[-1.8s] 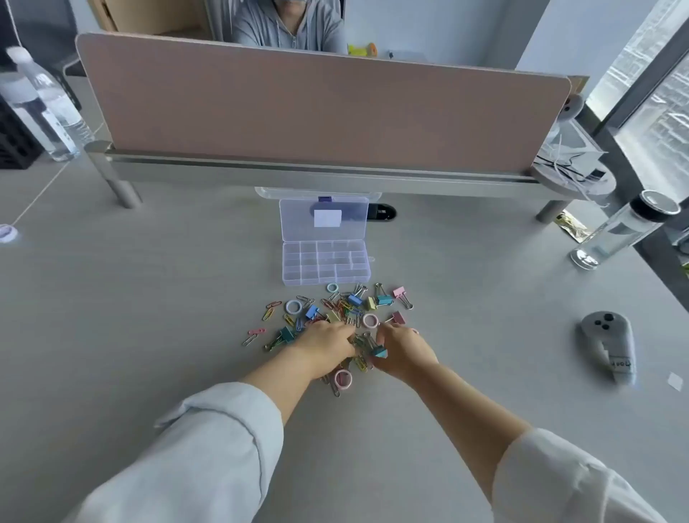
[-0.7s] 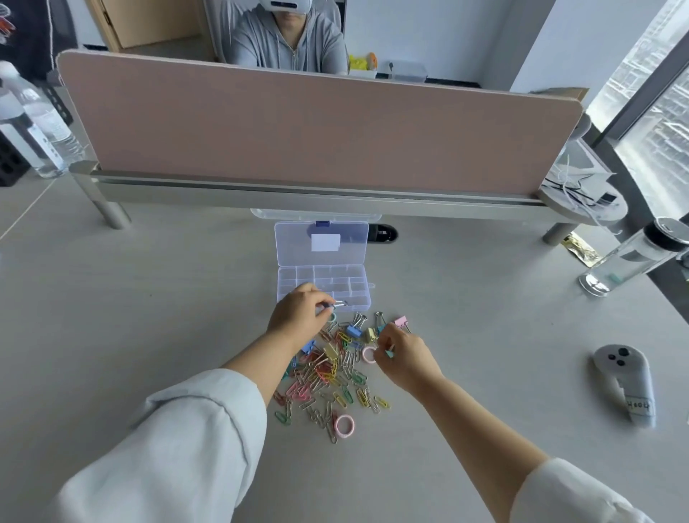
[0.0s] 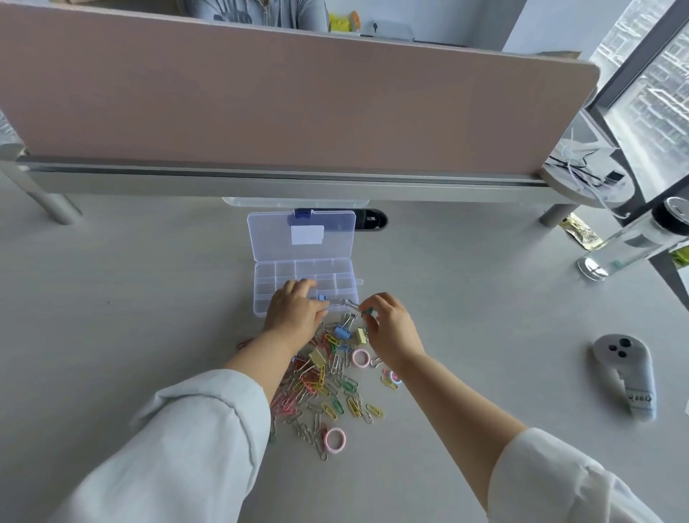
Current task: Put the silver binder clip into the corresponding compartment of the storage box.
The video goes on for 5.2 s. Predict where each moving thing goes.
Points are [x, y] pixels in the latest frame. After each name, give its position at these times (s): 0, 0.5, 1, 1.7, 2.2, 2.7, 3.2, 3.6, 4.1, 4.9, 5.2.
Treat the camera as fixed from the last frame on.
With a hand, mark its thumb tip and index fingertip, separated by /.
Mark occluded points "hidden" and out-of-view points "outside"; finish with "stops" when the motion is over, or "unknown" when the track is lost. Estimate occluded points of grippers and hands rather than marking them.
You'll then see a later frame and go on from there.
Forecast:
blue binder clip: [324, 298] [326, 314] stops
teal binder clip: [370, 313] [361, 313] [352, 313] [353, 335] hidden hidden hidden hidden hidden hidden hidden
blue binder clip: [291, 353] [291, 353] [291, 353] [292, 363] [297, 342] [305, 295] stops
blue binder clip: [342, 333] [342, 333] [342, 333] [340, 365] [345, 337] [350, 309] [329, 294] [324, 299] [329, 312] hidden hidden
teal binder clip: [261, 386] [261, 386] [261, 386] [261, 386] [261, 386] [261, 386] [261, 386] [261, 386] [261, 386] [257, 372] [269, 347]
yellow binder clip: [318, 358] [318, 358] [318, 358] [318, 358] [318, 358] [318, 358] [318, 358] [318, 358] [318, 358] [313, 350] [319, 342]
left hand: [321, 306]/[325, 297] [313, 325]/[316, 297] [294, 325]/[308, 306] [292, 367]/[301, 349] [292, 346]/[300, 343] [306, 303]/[307, 295] [303, 315]/[303, 296] [302, 327]/[300, 286] [306, 332]/[303, 295] [266, 373]/[271, 358] [274, 343]/[284, 344]
right hand: [371, 314]/[362, 311] [359, 334]/[342, 320] [357, 327]/[345, 309] [351, 364]/[336, 353] [344, 350]/[339, 340] [351, 315]/[341, 304] [326, 299]/[315, 294] [324, 301]/[316, 298] [331, 318]/[316, 313] [308, 368]/[295, 351] [316, 356]/[310, 347]

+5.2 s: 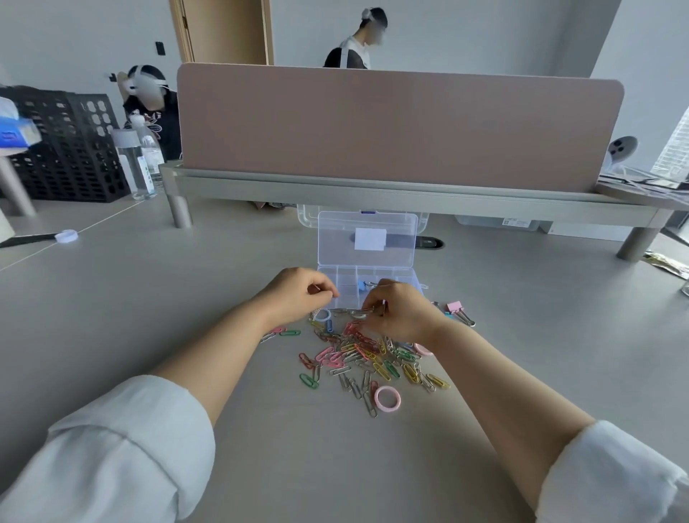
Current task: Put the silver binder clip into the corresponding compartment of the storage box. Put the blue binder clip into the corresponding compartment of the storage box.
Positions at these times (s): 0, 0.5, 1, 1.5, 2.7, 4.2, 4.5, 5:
teal binder clip: [324, 289] [360, 256] [361, 270] hidden [363, 275] stops
yellow binder clip: [374, 311] [403, 268] [401, 272] [406, 272] hidden [408, 275] stops
yellow binder clip: [426, 319] [426, 319] [426, 319] [426, 319] [426, 319] [408, 332] [409, 328] [412, 306]
teal binder clip: [439, 319] [439, 319] [439, 319] [439, 319] [439, 319] [426, 314] [420, 303] [421, 276]
left hand: [329, 293]/[339, 297] [369, 262]/[364, 257] [370, 270]/[368, 268] [369, 271]/[364, 272] [410, 307]/[425, 302] [394, 327]/[398, 320] [397, 325]/[401, 318] [400, 302]/[398, 299]
right hand: [369, 317]/[364, 313] [401, 273]/[397, 265] [400, 273]/[392, 271] [406, 266]/[396, 267] [454, 309]/[430, 304] [442, 317]/[438, 316] [432, 313]/[436, 308] [430, 286]/[434, 287]

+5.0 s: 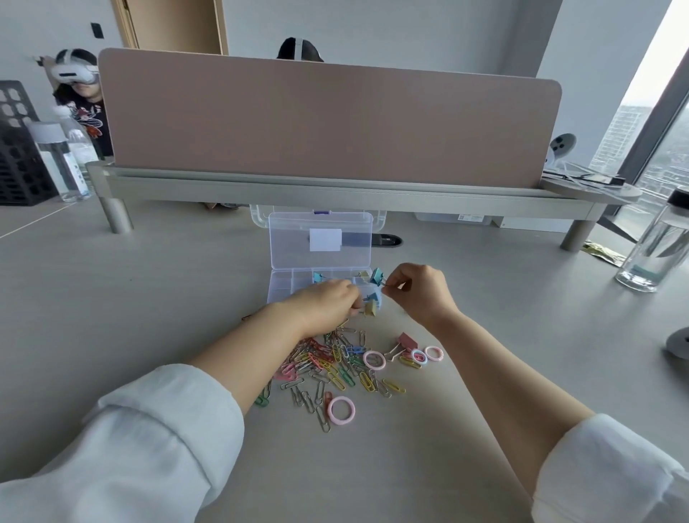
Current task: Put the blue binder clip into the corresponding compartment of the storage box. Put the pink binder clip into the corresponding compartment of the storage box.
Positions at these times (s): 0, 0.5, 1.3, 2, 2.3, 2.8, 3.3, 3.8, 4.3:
yellow binder clip: [369, 308] [339, 266] [328, 277] hidden hidden hidden hidden hidden hidden
teal binder clip: [377, 277] [360, 259] [345, 275] [345, 275] [345, 275] [345, 275] [345, 275] hidden hidden
dark pink binder clip: [407, 343] [407, 343] [407, 343] [407, 343] [407, 343] [400, 342] [394, 327] [355, 277] [333, 270]
light pink binder clip: hidden hidden hidden [417, 311] [417, 311] [418, 312] [412, 311] [388, 288] [364, 290]
left hand: [356, 305]/[355, 302] [316, 263]/[323, 260] [295, 265]/[313, 269] [329, 264]/[343, 262] [401, 326]/[407, 314] [408, 339]/[405, 332] [396, 333]/[404, 333] [355, 285]/[359, 278] [335, 280]/[333, 267]
right hand: [387, 287]/[390, 288] [371, 268]/[371, 267] [364, 267]/[352, 265] [399, 274]/[384, 277] [424, 301]/[409, 296] [422, 316]/[409, 305] [415, 314]/[406, 301] [390, 292]/[384, 288] [362, 297]/[353, 292]

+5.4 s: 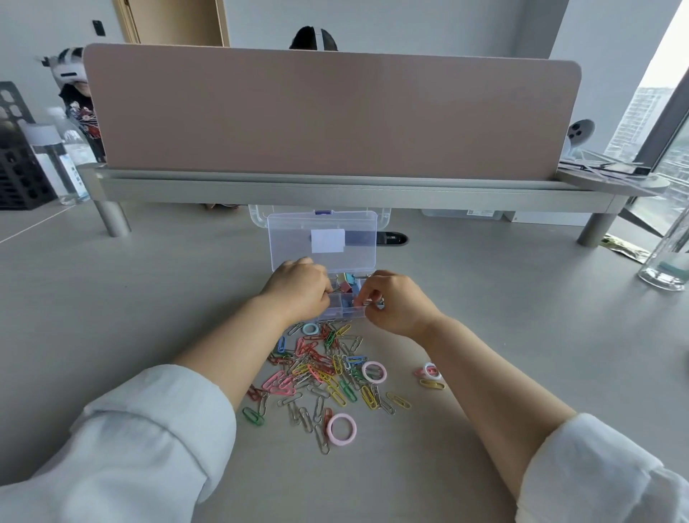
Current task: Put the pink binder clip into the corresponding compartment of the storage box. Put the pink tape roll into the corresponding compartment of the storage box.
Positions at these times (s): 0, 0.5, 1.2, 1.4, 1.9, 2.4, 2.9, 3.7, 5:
pale blue tape roll: [272, 336] [272, 336] [272, 336] [268, 346] [270, 352] [321, 323] [343, 321] [362, 320] [345, 347]
pink tape roll: [374, 372] [374, 372] [367, 365] [370, 363] [354, 344] [338, 322] [349, 324] [366, 323] [350, 351]
large pink tape roll: [341, 429] [341, 429] [341, 429] [341, 429] [341, 429] [341, 429] [341, 429] [333, 415] [340, 352]
left hand: [325, 289]/[332, 288] [282, 309]/[285, 303] [264, 336]/[264, 336] [262, 334]/[255, 335] [265, 345]/[258, 354] [317, 322]/[313, 326] [337, 344]/[334, 347] [343, 405]/[339, 403] [334, 340]/[340, 336]
right hand: [371, 306]/[357, 305] [377, 339]/[370, 346] [360, 361]/[354, 337] [362, 360]/[355, 342] [355, 340]/[349, 336] [340, 319]/[338, 302] [349, 316]/[345, 314] [372, 322]/[354, 313] [344, 351]/[334, 343]

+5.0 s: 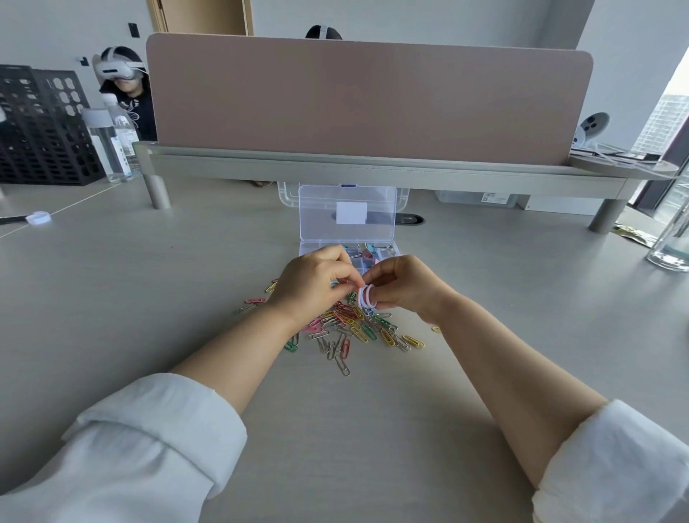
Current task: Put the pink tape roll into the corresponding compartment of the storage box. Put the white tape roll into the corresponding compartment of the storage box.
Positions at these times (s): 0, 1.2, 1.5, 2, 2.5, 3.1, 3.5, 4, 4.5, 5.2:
pale blue tape roll: [367, 295] [389, 257] [388, 257] [388, 259] [389, 258] [389, 258] [390, 258] [390, 258] hidden hidden
pink tape roll: [371, 295] [389, 258] [389, 258] [389, 260] [390, 259] [390, 259] [390, 259] [391, 259] hidden hidden
large pink tape roll: [363, 297] [388, 255] stops
small mint-white tape roll: [335, 285] [335, 285] [335, 285] [335, 285] [335, 285] [335, 285] [335, 285] [335, 285] [346, 289] [362, 294]
small pink tape roll: hidden hidden hidden hidden hidden hidden hidden [454, 318] [454, 318] [426, 314]
left hand: [358, 287]/[363, 284] [334, 273]/[338, 254] [335, 272]/[339, 253] [336, 271]/[339, 254] [336, 271]/[339, 254] [336, 271]/[339, 255] [336, 270]/[339, 254] [337, 267]/[339, 254] [339, 289]/[341, 280] [368, 302]/[360, 293]
right hand: [366, 298]/[358, 290] [397, 248]/[387, 248] [393, 252]/[386, 246] [405, 249]/[391, 243] [397, 244]/[389, 245] [396, 248]/[392, 241] [398, 245]/[390, 240] [402, 246]/[390, 245] [427, 290]/[431, 291] [427, 318]/[417, 310]

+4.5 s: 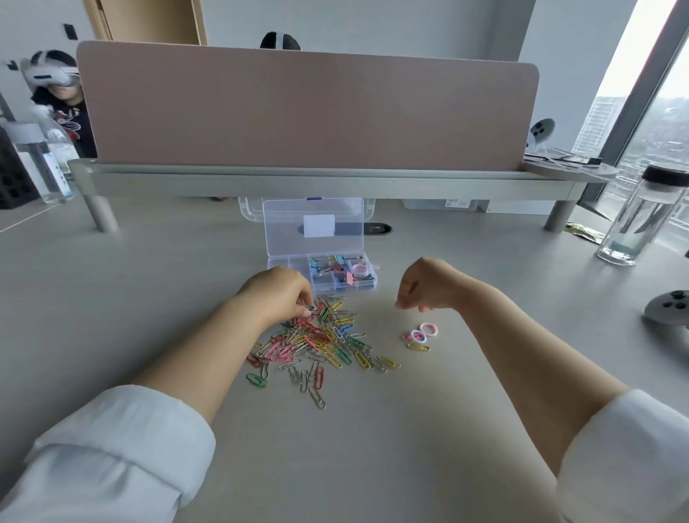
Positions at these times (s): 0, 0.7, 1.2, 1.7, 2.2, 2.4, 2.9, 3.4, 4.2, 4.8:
small mint-white tape roll: [317, 310] [334, 314] [345, 304] [355, 307] [358, 311] [358, 312] [360, 307] [370, 292] [340, 268] hidden
small white tape roll: [418, 336] [418, 336] [393, 341] [396, 337] [399, 334] [399, 334] [402, 341] [380, 296] [341, 267] [332, 278]
small pink tape roll: [428, 329] [400, 328] [399, 328] [399, 327] [398, 327] [397, 328] [389, 312] [380, 295] [344, 268] hidden
left hand: [309, 311]/[311, 300] [341, 322]/[332, 313] [350, 303]/[347, 300] [359, 305]/[355, 301] [360, 307]/[357, 303] [362, 308]/[359, 305] [359, 305]/[357, 300] [366, 294]/[366, 288] [295, 289]/[294, 285] [293, 288]/[296, 286]
right hand: [400, 304]/[404, 305] [402, 334]/[391, 326] [385, 336]/[389, 332] [387, 330]/[382, 328] [399, 328]/[389, 324] [400, 326]/[398, 327] [399, 333]/[404, 329] [378, 296]/[370, 286] [346, 265]/[339, 262] [326, 277]/[323, 276]

